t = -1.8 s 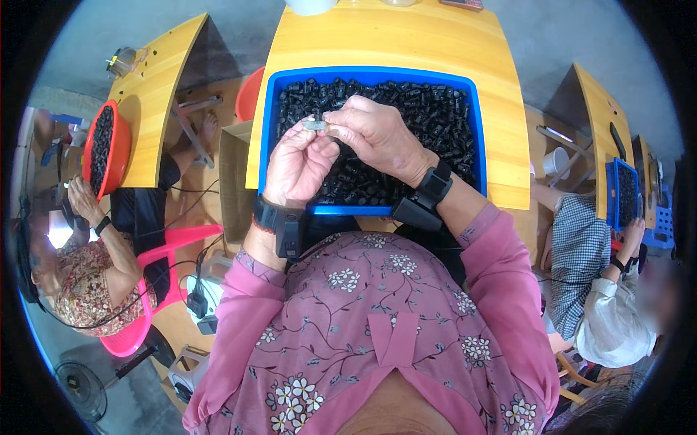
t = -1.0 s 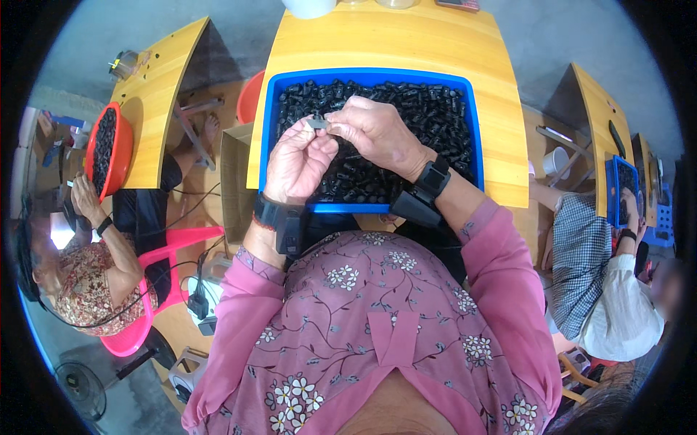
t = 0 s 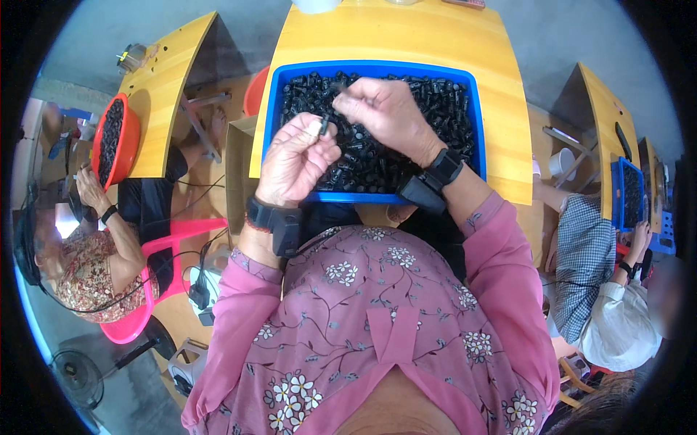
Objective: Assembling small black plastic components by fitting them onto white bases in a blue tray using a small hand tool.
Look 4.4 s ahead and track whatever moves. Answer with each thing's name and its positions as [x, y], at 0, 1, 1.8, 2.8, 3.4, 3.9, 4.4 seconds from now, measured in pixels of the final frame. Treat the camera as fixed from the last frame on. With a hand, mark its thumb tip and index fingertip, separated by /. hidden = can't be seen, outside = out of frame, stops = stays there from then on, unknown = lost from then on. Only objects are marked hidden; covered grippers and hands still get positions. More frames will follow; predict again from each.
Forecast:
small knife with pink handle: [344, 94] [357, 112] [354, 115] [364, 94] [358, 100] [349, 104] [329, 120]
small black plastic part: hidden [342, 127] [333, 119] [327, 113] [336, 118] [333, 119] [324, 115]
left hand: [310, 123]/[316, 122] [271, 128]/[276, 114] [317, 116]/[323, 114] [319, 117]/[325, 112] [323, 119]/[333, 114] [324, 123]/[333, 118] [314, 121]/[320, 112]
right hand: [342, 102]/[348, 105] [343, 125]/[336, 107] [342, 124]/[340, 113] [347, 110]/[343, 106] [348, 110]/[342, 106] [346, 112]/[339, 104] [338, 124]/[336, 115]

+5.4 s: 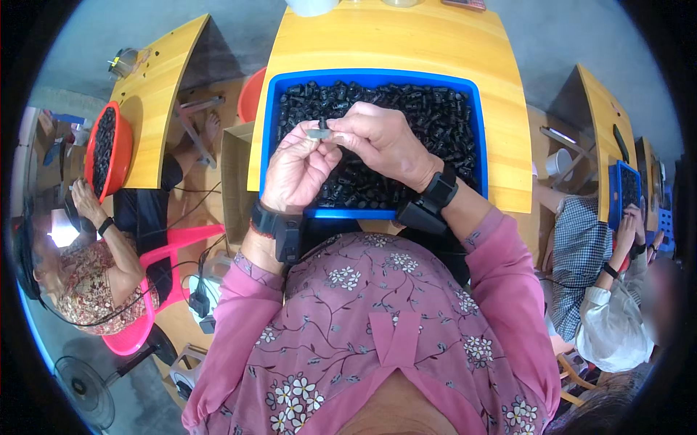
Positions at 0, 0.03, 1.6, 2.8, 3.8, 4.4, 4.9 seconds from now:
small knife with pink handle: [328, 134] [326, 135] [343, 125] [362, 115] [358, 121] [357, 120] [335, 116]
small black plastic part: [322, 126] [322, 126] [330, 131] [236, 188] hidden hidden hidden
left hand: [310, 133]/[316, 126] [310, 133]/[316, 125] [318, 135]/[325, 129] [226, 189]/[230, 188] [317, 121]/[325, 114] [316, 125]/[328, 111] [314, 128]/[322, 118]
right hand: [340, 135]/[335, 126] [339, 136]/[334, 128] [336, 134]/[338, 121] [346, 128]/[345, 118] [341, 130]/[343, 120] [338, 124]/[344, 126] [345, 122]/[341, 118]

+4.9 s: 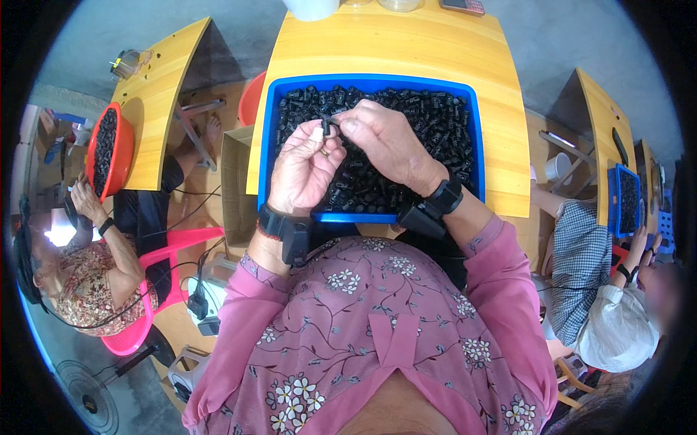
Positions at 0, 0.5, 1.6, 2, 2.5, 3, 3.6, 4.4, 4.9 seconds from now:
small knife with pink handle: [335, 122] [330, 132] [327, 135] [333, 125] [335, 126] [369, 112] [339, 132] [358, 111] [351, 123]
small black plastic part: [326, 127] [327, 124] [323, 127] [325, 132] [326, 131] [315, 132] [264, 152] hidden hidden
left hand: [315, 134]/[323, 124] [314, 133]/[317, 124] [313, 134]/[314, 126] [315, 136]/[318, 129] [315, 132]/[320, 127] [307, 137]/[319, 117] [254, 157]/[261, 135] [215, 184]/[218, 181] [308, 137]/[320, 135]
right hand: [346, 128]/[342, 124] [342, 137]/[335, 125] [340, 139]/[333, 127] [345, 132]/[338, 121] [345, 130]/[341, 120] [357, 118]/[359, 106] [347, 138]/[340, 127] [344, 129]/[334, 122] [339, 131]/[332, 129]

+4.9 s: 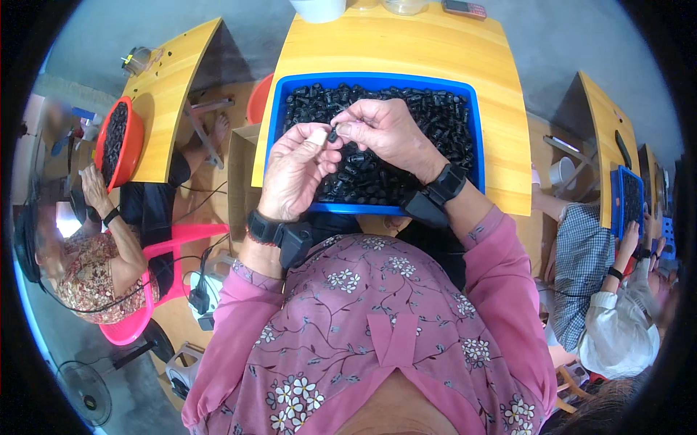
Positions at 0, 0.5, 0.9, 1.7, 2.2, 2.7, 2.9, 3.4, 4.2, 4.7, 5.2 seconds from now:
small knife with pink handle: [354, 119] [356, 123] [349, 100] [332, 130] [331, 131] [333, 130] [331, 135] [330, 135] [329, 131] [351, 119] [350, 115]
left hand: [313, 131]/[324, 129] [321, 133]/[326, 131] [318, 131]/[326, 122] [319, 131]/[323, 121] [317, 132]/[322, 122] [318, 133]/[324, 124] [317, 133]/[323, 124] [316, 134]/[322, 124] [313, 131]/[320, 125] [321, 133]/[329, 128] [328, 131]/[335, 133]

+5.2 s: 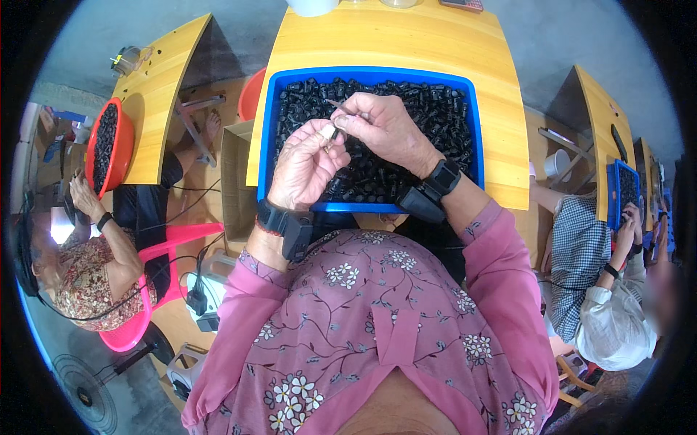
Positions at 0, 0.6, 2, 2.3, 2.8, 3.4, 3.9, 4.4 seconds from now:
small knife with pink handle: [345, 110] [347, 114] [354, 110] [355, 113] [341, 104] [327, 126] [328, 128] [334, 118]
small black plastic part: [335, 132] [217, 145] hidden hidden hidden hidden hidden hidden
left hand: [323, 128]/[330, 129] [213, 150]/[218, 149] [319, 125]/[327, 124] [322, 127]/[326, 125] [319, 126]/[327, 117] [314, 126]/[316, 121] [314, 126]/[318, 120] [313, 126]/[321, 117]
right hand: [340, 121]/[338, 120] [355, 125]/[351, 111] [345, 124]/[334, 114] [345, 122]/[342, 111] [352, 113]/[345, 107] [340, 132]/[333, 119] [339, 131]/[333, 118] [342, 124]/[337, 112]

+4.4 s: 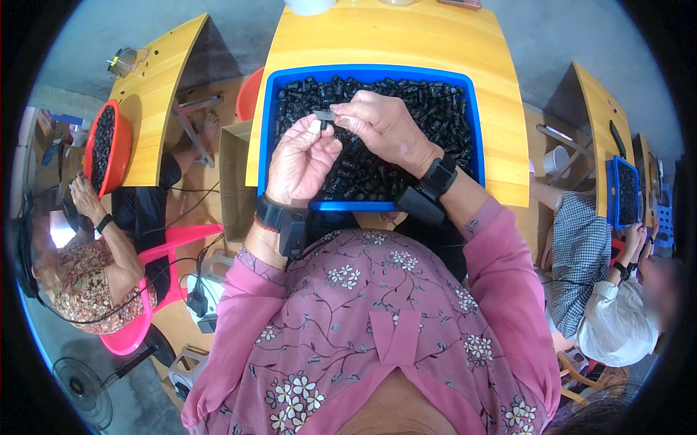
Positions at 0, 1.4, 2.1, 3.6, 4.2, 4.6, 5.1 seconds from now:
small knife with pink handle: [333, 116] [331, 117] [339, 110] [362, 102] [367, 100] [355, 111] [360, 107]
left hand: [312, 125]/[321, 116] [312, 123]/[311, 121] [317, 123]/[324, 122] [247, 138]/[253, 126] [320, 125]/[326, 121] [318, 125]/[324, 125] [316, 121]/[327, 113]

